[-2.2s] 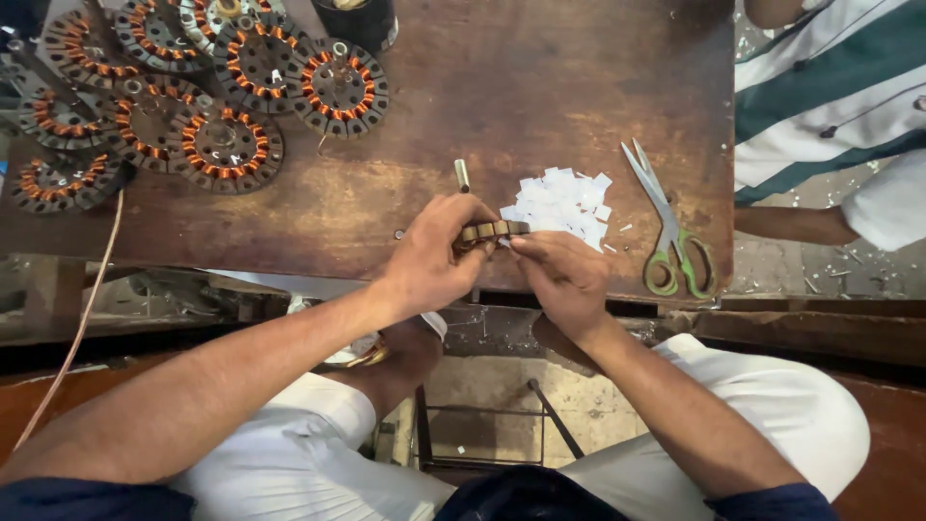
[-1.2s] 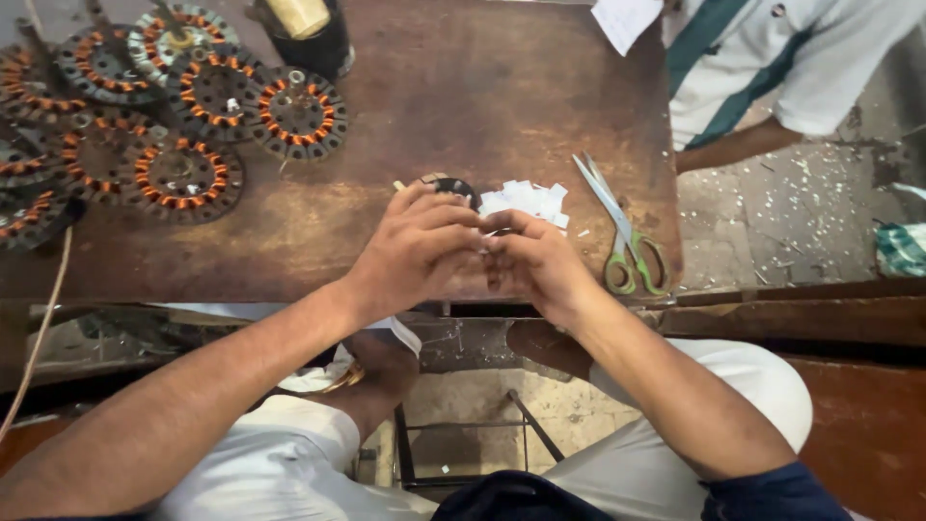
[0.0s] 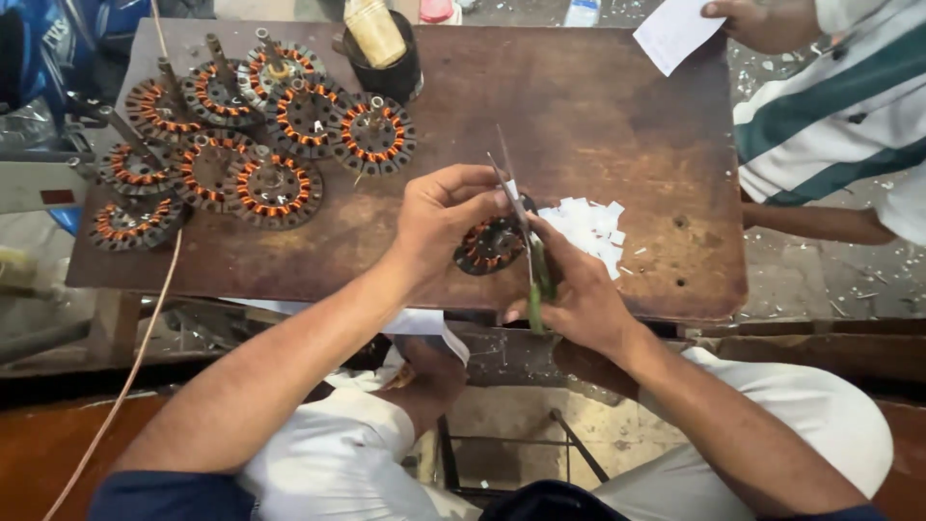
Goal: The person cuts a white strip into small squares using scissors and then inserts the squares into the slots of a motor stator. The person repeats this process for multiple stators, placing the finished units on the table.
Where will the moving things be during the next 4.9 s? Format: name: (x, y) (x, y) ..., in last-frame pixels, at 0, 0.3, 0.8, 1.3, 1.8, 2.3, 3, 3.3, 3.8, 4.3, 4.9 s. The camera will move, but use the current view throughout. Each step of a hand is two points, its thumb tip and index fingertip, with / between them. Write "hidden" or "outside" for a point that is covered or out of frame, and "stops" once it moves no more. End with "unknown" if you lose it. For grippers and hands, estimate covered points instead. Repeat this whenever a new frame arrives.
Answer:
green-handled scissors: (528, 246) (527, 243) (539, 254) (543, 252) (614, 204) (653, 221) stops
small white paper piece: (511, 190) (509, 188) (520, 195) (527, 213) (520, 212) (585, 245) (598, 246) (596, 245) (605, 243) (617, 237) (604, 240)
left hand: (498, 195)/(503, 179) (497, 195)/(503, 180) (504, 200)/(516, 181) (514, 212)/(522, 196) (520, 226)/(534, 198) (572, 254)/(583, 241) (586, 251)/(594, 238) (584, 245)/(588, 234) (591, 247)/(603, 233) (605, 250)/(616, 221) (594, 246)/(594, 186)
right hand: (503, 314)/(522, 211) (508, 310)/(524, 213) (515, 324)/(542, 224) (516, 332)/(541, 224) (605, 276)/(632, 204) (600, 251)/(586, 239) (612, 254)/(598, 241) (610, 257)/(597, 238) (613, 249)/(602, 239) (627, 239)/(617, 232) (617, 256)/(612, 226)

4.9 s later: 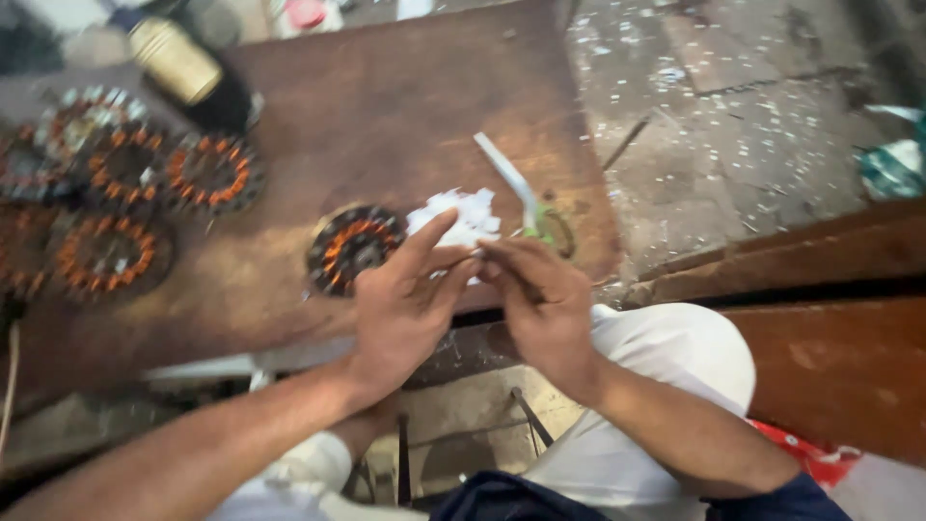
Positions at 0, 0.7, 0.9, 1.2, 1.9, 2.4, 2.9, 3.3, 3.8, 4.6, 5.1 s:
copper-wound motor stator with shaft: (356, 249) (386, 262) (377, 290) (376, 296) (374, 292) (375, 290) (378, 286) (373, 293) (392, 334) (394, 340) (388, 315)
small white paper piece: (479, 256) (424, 291) (413, 298) (400, 300) (397, 291) (393, 294) (392, 293) hidden hidden hidden hidden
left hand: (471, 264)/(453, 206) (381, 271)/(363, 247) (371, 309)/(365, 276) (369, 317)/(370, 281) (376, 306)/(367, 290) (375, 306)/(369, 288) (378, 306)/(371, 286) (379, 308)/(370, 287) (385, 355)/(373, 319) (390, 358)/(375, 330) (389, 338)/(377, 300)
right hand: (498, 267)/(484, 240) (431, 279)/(427, 271) (428, 301)/(421, 296) (417, 308)/(407, 303) (414, 296)/(404, 289) (409, 297)/(400, 293) (402, 297)/(395, 291) (405, 299)/(397, 289) (406, 334)/(393, 300) (420, 333)/(395, 314) (407, 322)/(392, 289)

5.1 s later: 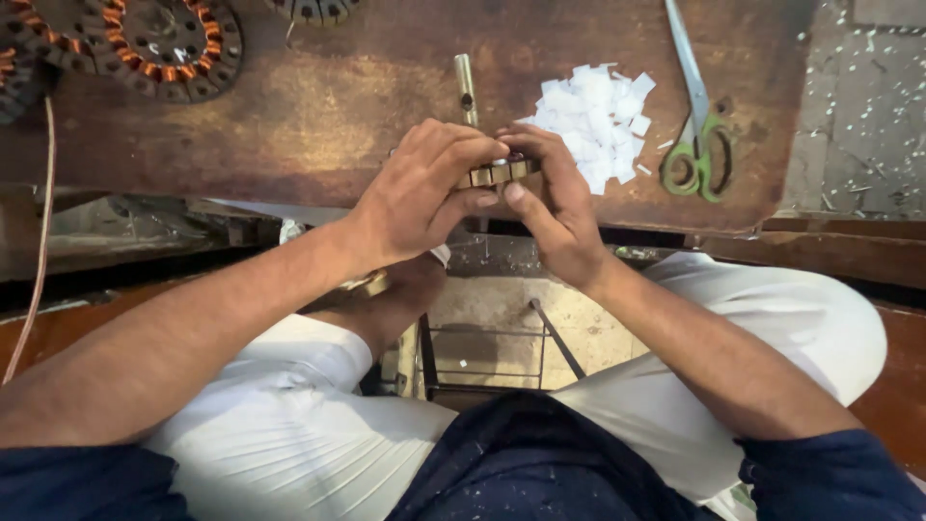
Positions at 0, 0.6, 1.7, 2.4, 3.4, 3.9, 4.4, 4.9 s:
copper-wound motor stator with shaft: (495, 172) (478, 129) (485, 147) stops
small white paper piece: hidden hidden (524, 169) hidden (505, 162) stops
left hand: (491, 198)/(497, 148) (467, 152)/(468, 99) (483, 173)/(496, 123) (485, 168)/(501, 131) (484, 168)/(499, 128) (477, 163)/(487, 129) (476, 165)/(484, 142) (477, 167)/(482, 145)
right hand: (513, 187)/(508, 142) (632, 112)/(639, 85) (545, 185)/(541, 167) (531, 177)/(523, 171) (529, 172)/(523, 161) (523, 167)/(519, 152) (521, 168)/(514, 155) (514, 175)/(509, 162)

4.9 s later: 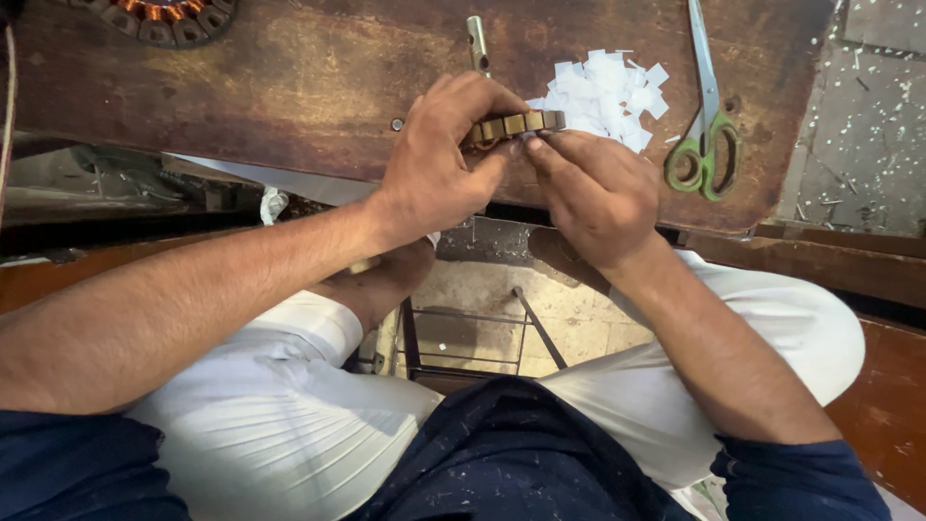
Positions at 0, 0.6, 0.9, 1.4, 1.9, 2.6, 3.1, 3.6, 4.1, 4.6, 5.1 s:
copper-wound motor stator with shaft: (511, 127) (464, 118) (433, 114) (455, 134) (497, 136) (518, 153) (522, 186) (528, 183) (538, 107) (563, 109) (518, 102)
left hand: (500, 147)/(508, 125) (473, 143)/(480, 113) (436, 139)/(444, 113) (464, 149)/(470, 118) (495, 165)/(511, 123) (527, 178)/(548, 129) (496, 217)/(514, 175) (505, 213)/(522, 166) (537, 134)/(538, 81) (560, 126)/(584, 63) (532, 126)/(548, 53)
right hand: (538, 158)/(537, 144) (564, 178)/(563, 151) (567, 174)/(559, 145) (581, 173)/(571, 154) (581, 180)/(569, 155) (585, 177)/(615, 140) (544, 206)/(540, 170) (540, 196)/(543, 163) (559, 129)/(572, 114) (558, 134)/(582, 122) (594, 140)/(610, 130)

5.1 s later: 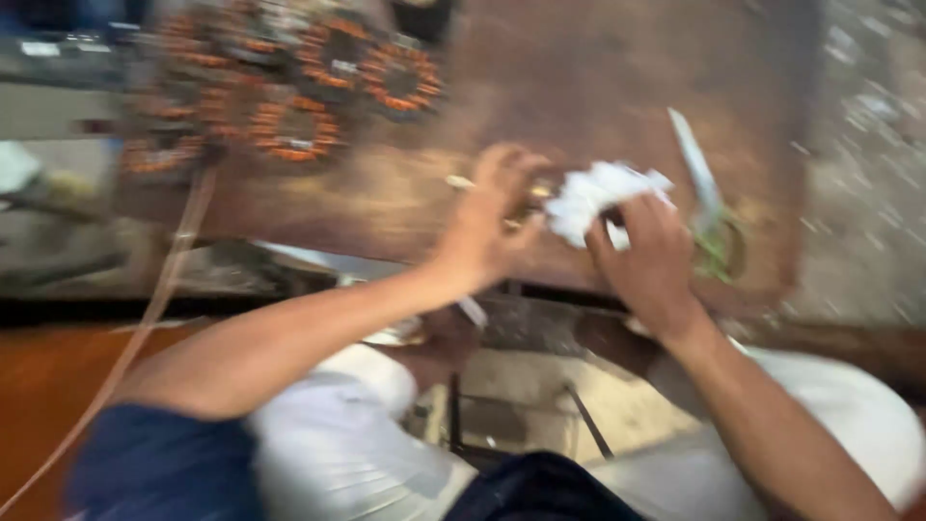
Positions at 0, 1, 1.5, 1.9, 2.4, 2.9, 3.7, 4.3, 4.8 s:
copper-wound motor stator with shaft: (524, 203) (543, 230) (552, 241) (530, 237) (523, 235) (501, 201) (543, 237) stops
left hand: (536, 220)/(544, 168) (528, 246)/(545, 217) (532, 255)/(564, 230) (518, 255)/(546, 223) (531, 256)/(545, 222) (501, 194)/(502, 166) (535, 253)/(553, 222) (534, 249)/(544, 228) (536, 254)/(548, 231)
right hand: (594, 228)/(606, 221) (568, 250)/(559, 218) (577, 257)/(564, 230) (551, 255)/(544, 239) (543, 260)/(542, 249) (688, 220)/(698, 202) (575, 263)/(576, 258) (569, 261)/(563, 250) (567, 254)/(570, 243)

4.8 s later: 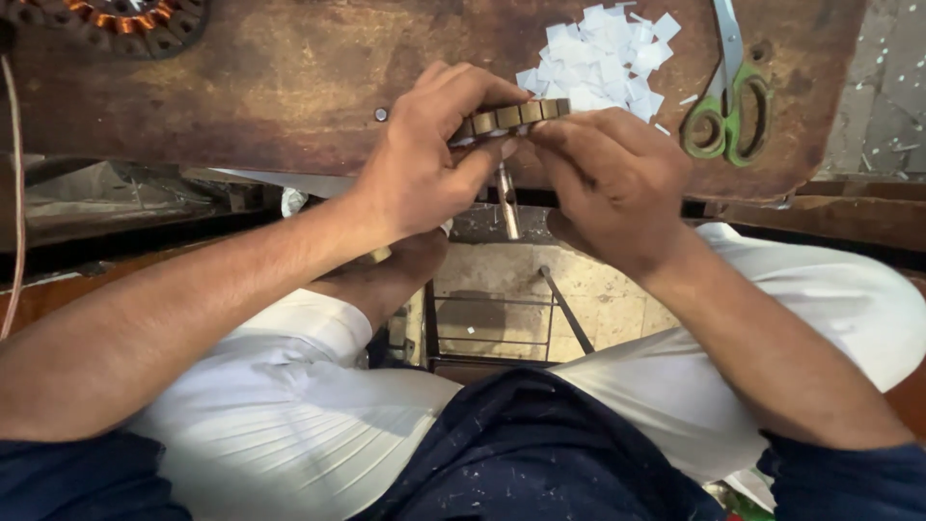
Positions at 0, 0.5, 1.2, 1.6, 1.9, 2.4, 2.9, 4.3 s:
copper-wound motor stator with shaft: (509, 120) (498, 182) (502, 174) (516, 162) (511, 149) (502, 129) (512, 130) (505, 120)
left hand: (500, 144)/(514, 110) (491, 210)/(493, 155) (496, 204)/(497, 151) (500, 187)/(516, 141) (502, 174)/(519, 118) (493, 146)/(514, 99) (483, 148)/(520, 109) (498, 143)/(514, 93)
right hand: (540, 140)/(545, 124) (523, 193)/(528, 150) (519, 191)/(528, 145) (530, 186)/(530, 134) (534, 163)/(535, 109) (545, 156)/(538, 100) (536, 149)/(534, 99) (648, 111)/(629, 87)

